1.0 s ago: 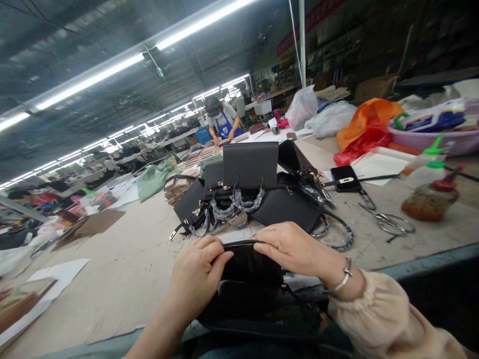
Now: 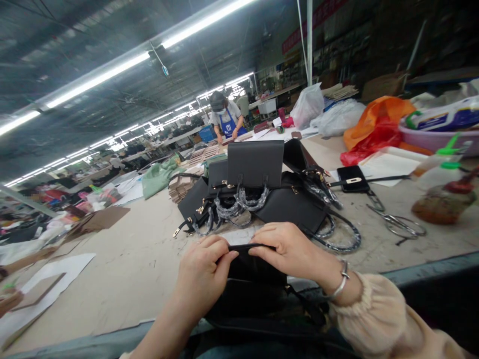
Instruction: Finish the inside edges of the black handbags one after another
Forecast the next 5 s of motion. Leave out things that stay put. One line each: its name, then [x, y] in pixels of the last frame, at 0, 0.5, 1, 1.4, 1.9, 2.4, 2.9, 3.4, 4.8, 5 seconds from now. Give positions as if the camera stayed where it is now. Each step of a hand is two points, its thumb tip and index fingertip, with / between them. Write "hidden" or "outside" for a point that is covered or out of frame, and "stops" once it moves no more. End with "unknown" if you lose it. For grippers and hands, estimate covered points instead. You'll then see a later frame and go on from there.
black handbag: [251, 292] [252, 291] [252, 291] [253, 290] [253, 290] [253, 290] [254, 293] [252, 297] [259, 301] [260, 301]
left hand: [233, 251]/[229, 263] [233, 249]/[230, 261] [234, 246]/[231, 259] [233, 247]/[231, 259] [233, 247]/[231, 260] [234, 247]/[230, 259] [233, 246]/[229, 260] [226, 256]/[224, 271] [235, 249]/[229, 267] [235, 248]/[229, 266]
right hand: [251, 251]/[253, 252] [251, 251]/[251, 254] [251, 249]/[248, 249] [249, 254]/[251, 251] [252, 255]/[254, 253] [255, 248]/[263, 253] [244, 251]/[244, 249] [252, 245]/[255, 249] [249, 250]/[256, 256] [248, 249]/[256, 258]

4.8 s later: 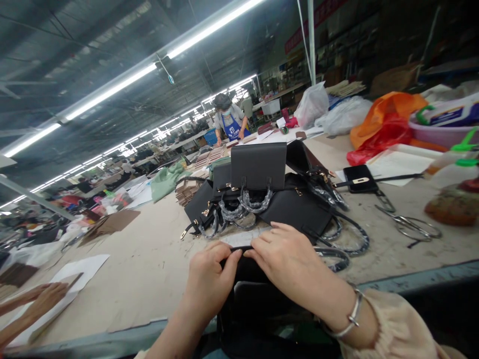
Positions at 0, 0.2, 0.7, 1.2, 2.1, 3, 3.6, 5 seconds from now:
left hand: [238, 251]/[233, 268] [238, 250]/[233, 268] [239, 250]/[234, 267] [238, 250]/[235, 266] [228, 258]/[231, 260] [237, 249]/[239, 256] stops
right hand: [251, 252]/[258, 258] [250, 251]/[258, 260] [262, 249]/[272, 255] [256, 255]/[260, 253] [254, 246]/[257, 252] [262, 252]/[268, 256] [257, 251]/[263, 255] [249, 246]/[256, 254]

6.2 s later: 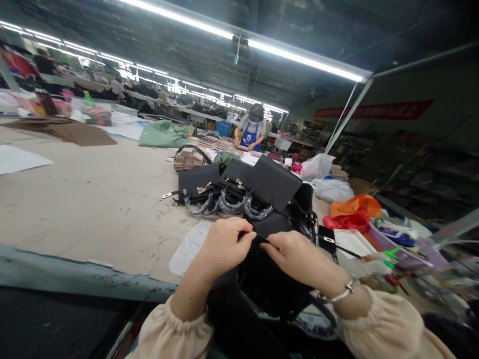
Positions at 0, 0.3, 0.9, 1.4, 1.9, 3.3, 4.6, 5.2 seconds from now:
black handbag: [262, 297] [258, 296] [241, 294] [241, 285] [241, 281] stops
left hand: [253, 233]/[256, 236] [257, 249]/[252, 216] [225, 240]/[231, 231] [230, 231]/[229, 233] [230, 225]/[228, 230] [228, 228]/[230, 230] [231, 233]/[236, 220] [226, 231]/[234, 219]
right hand: [266, 244]/[277, 257] [266, 236]/[276, 255] [255, 253]/[266, 269] [253, 254]/[263, 266] [246, 239]/[256, 249] [239, 225]/[247, 238] [244, 226]/[240, 232] [241, 224]/[245, 235]

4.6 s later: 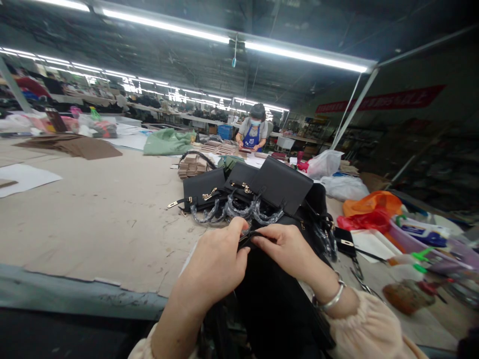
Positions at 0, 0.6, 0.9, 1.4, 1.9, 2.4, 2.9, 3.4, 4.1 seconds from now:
black handbag: [260, 303] [259, 302] [259, 299] [252, 308] [253, 307] [260, 306] [257, 299] [268, 312] [265, 317]
left hand: [243, 247]/[247, 232] [238, 245]/[245, 230] [235, 252]/[237, 222] [222, 252]/[231, 235] [226, 246]/[233, 240] [229, 242]/[235, 241] [230, 242]/[234, 236] [245, 250]/[250, 242] [247, 245]/[250, 247]
right hand: [257, 238]/[252, 243] [253, 234]/[258, 246] [257, 232]/[261, 244] [268, 243]/[271, 256] [263, 243]/[262, 250] [265, 241]/[266, 252] [273, 253]/[260, 241] [276, 248]/[262, 248] [274, 248]/[259, 246]

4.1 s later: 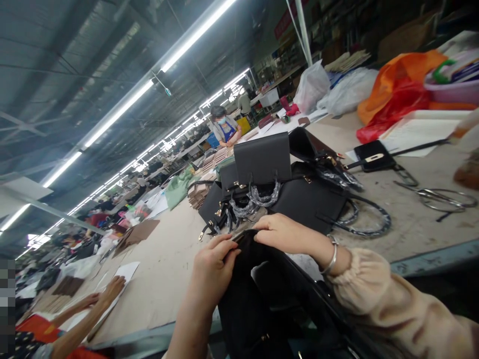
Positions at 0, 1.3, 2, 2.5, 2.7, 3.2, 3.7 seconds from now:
black handbag: [273, 299] [279, 298] [282, 296] stops
left hand: [235, 249]/[240, 248] [239, 240]/[239, 247] [248, 237]/[252, 237] [246, 238]/[246, 243] [246, 237]/[246, 242] [247, 240]/[248, 245] [245, 237]/[246, 243]
right hand: [259, 235]/[250, 240] [258, 234]/[247, 227] stops

